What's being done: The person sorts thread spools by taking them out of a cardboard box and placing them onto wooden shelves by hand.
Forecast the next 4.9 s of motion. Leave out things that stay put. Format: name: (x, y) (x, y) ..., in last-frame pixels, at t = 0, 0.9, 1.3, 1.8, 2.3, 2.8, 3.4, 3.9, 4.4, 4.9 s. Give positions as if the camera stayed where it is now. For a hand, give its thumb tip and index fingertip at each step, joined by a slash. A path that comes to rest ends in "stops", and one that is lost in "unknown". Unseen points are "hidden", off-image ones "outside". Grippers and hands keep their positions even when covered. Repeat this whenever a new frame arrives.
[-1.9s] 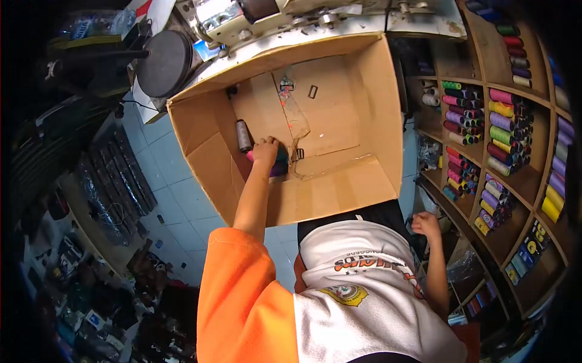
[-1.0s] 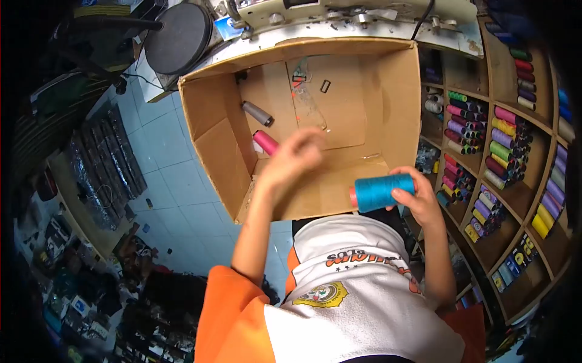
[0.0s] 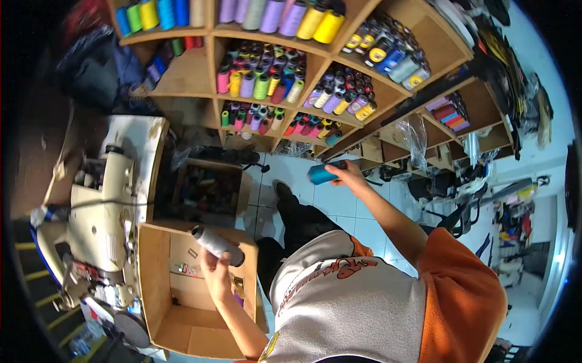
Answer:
teal thread spool: (326, 172) (350, 111) (352, 111) (352, 111) (352, 111) (352, 111) (352, 111) hidden hidden hidden
gray thread spool: (218, 246) (317, 141) (313, 150) (247, 249) (244, 254) (219, 261) (202, 263) (231, 283) (263, 326) (286, 337)
pink thread spool: (225, 308) (225, 308) (225, 308) (225, 308) (221, 309) (226, 308) (224, 296) outside (283, 322) (290, 319)
dark purple thread spool: hidden hidden hidden hidden (235, 296) (231, 290) (235, 292) outside (310, 329) (315, 320)
large cardboard box: (200, 289) (200, 289) (200, 289) (200, 289) (200, 289) (217, 288) (190, 312) (205, 351) (256, 360) outside
left hand: (226, 255)/(216, 238) (323, 152)/(307, 144) (318, 171)/(301, 158) (197, 284)/(202, 283) (243, 300)/(224, 301) (233, 291)/(226, 298) (243, 294)/(232, 295) outside (314, 339)/(300, 324) (315, 329)/(308, 317)
right hand: (328, 166)/(333, 165) (356, 111)/(362, 98) (332, 148)/(324, 143) (249, 210)/(249, 217) (251, 223)/(256, 228) (238, 247)/(236, 238) (222, 250)/(209, 236) (236, 283)/(221, 268) (271, 331)/(260, 324) (299, 339)/(288, 333)

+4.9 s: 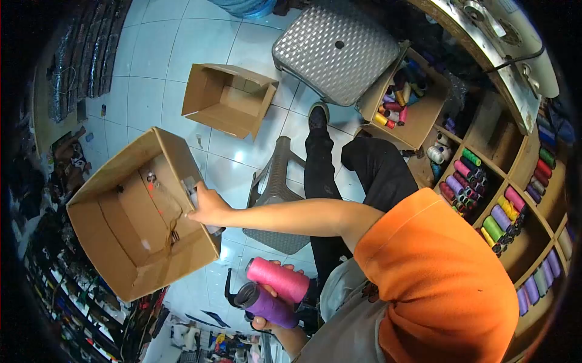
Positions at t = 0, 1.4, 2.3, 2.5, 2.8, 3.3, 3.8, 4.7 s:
gray thread spool: (196, 197) (462, 149) (556, 161) (554, 155) (559, 158) (559, 158) hidden hidden
pink thread spool: (278, 280) (455, 216) (551, 181) (542, 166) (556, 164) (560, 145) (554, 131) (555, 130)
dark purple thread spool: (267, 306) (347, 210) (523, 179) (506, 162) (526, 158) (554, 167) (559, 160) (556, 154)
large cardboard box: (144, 213) (422, 133) stops
left hand: (261, 322)/(273, 295) (375, 238)/(373, 159) (535, 182)/(518, 176) (522, 163)/(503, 161) (539, 160)/(522, 158) (550, 156)/(552, 149) (551, 136)/(552, 128) (550, 135)/(553, 128)
right hand: (191, 214)/(199, 189) (445, 129)/(443, 122) (551, 158)/(554, 165) (551, 152)/(553, 160) (544, 153)/(544, 160) (550, 175)/(545, 165) (554, 161)/(550, 163) (553, 153)/(555, 161)

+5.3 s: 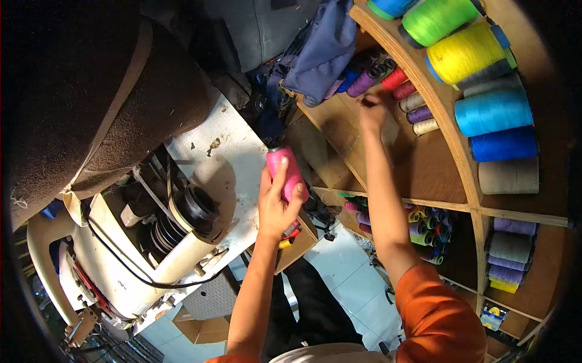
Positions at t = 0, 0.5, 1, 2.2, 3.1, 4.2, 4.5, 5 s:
pink thread spool: (286, 174) (353, 128) (356, 95) hidden (358, 96) stops
cardboard box full of spools: (291, 240) (291, 240) (291, 240) (274, 233) (250, 346) (201, 318) stops
purple thread spool: hidden hidden hidden hidden hidden (242, 208) (242, 208) (244, 222)
left hand: (300, 183)/(287, 157) (320, 198)/(276, 156) (304, 192)/(280, 156) (263, 263)/(262, 265) outside (295, 309)/(295, 307) (248, 219)/(246, 219) (250, 222)/(246, 224)
right hand: (351, 100)/(361, 98) (346, 136)/(351, 126) (346, 100)/(359, 96) (312, 235)/(311, 227) (311, 347)/(282, 347) (310, 228)/(312, 225) (304, 222)/(306, 213) (300, 223)/(304, 213)

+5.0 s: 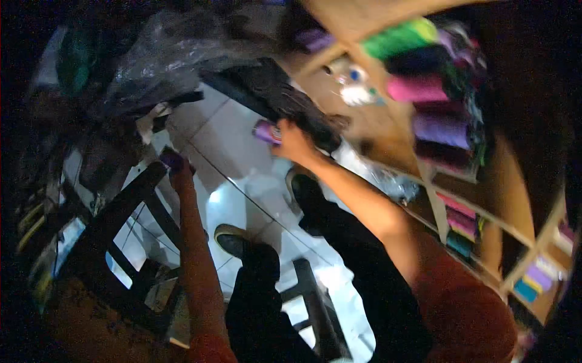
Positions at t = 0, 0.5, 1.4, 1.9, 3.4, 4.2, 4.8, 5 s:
lilac spool with round label: (268, 132) (403, 320) hidden hidden hidden hidden hidden hidden
purple thread spool: (173, 161) (310, 300) hidden hidden hidden hidden hidden hidden
lavender thread spool: hidden (536, 270) (538, 266) hidden hidden (528, 256) (506, 312) (485, 328)
cream thread spool: hidden hidden hidden hidden (527, 325) (534, 319) hidden outside
left hand: (186, 159)/(182, 164) (314, 293)/(312, 290) unknown
right hand: (273, 149)/(281, 127) (398, 324)/(410, 305) unknown

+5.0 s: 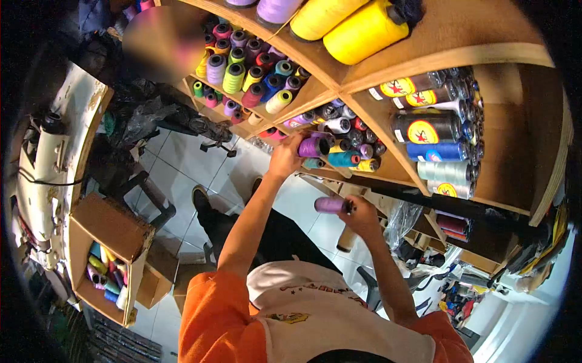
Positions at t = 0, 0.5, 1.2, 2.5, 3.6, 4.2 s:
purple thread spool: (314, 147) (315, 143) (308, 147) (317, 218) (241, 235) (233, 246)
lavender thread spool: (333, 205) (330, 210) (321, 208) (323, 198) (251, 222) (237, 233)
cream thread spool: (347, 238) (347, 241) (341, 236) (348, 230) (346, 148) hidden
left hand: (307, 152)/(306, 132) (309, 151)/(306, 131) (300, 149)/(301, 129) (312, 220)/(322, 204) (250, 253)/(249, 233) (242, 261)/(240, 244)
right hand: (340, 212)/(346, 201) (336, 218)/(344, 208) (328, 216)/(336, 205) (331, 206)/(333, 188) (330, 135)/(343, 137) (321, 135)/(334, 129)

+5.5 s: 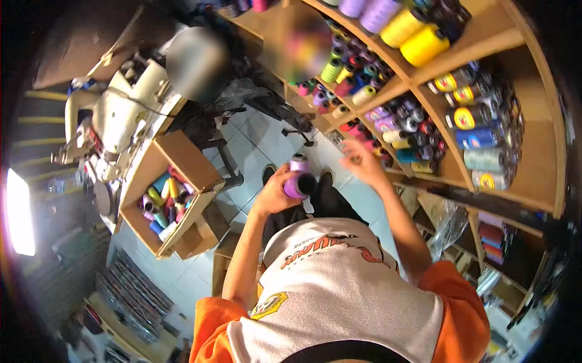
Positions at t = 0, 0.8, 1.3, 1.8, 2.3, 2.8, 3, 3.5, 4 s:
purple thread spool: (299, 186) (193, 107) (182, 97) (181, 96) (174, 57) (218, 9) (221, 10) (225, 14) (200, 24)
lavender thread spool: (298, 167) (240, 72) (236, 4) (239, 4) hidden hidden hidden hidden (205, 19)
left hand: (298, 202)/(304, 177) (212, 122)/(209, 107) (197, 99)/(193, 99) (195, 97)/(189, 98) (180, 58)/(195, 55) (176, 96)/(179, 98) (166, 117)/(168, 118) (147, 201)/(148, 200) (172, 182)/(167, 182)
right hand: (341, 162)/(345, 142) (259, 63)/(266, 51) (238, 4)/outside outside (193, 56)/(195, 59) (228, 7)/outside (229, 9)/(230, 0) (230, 8)/outside (229, 62)/(228, 54)

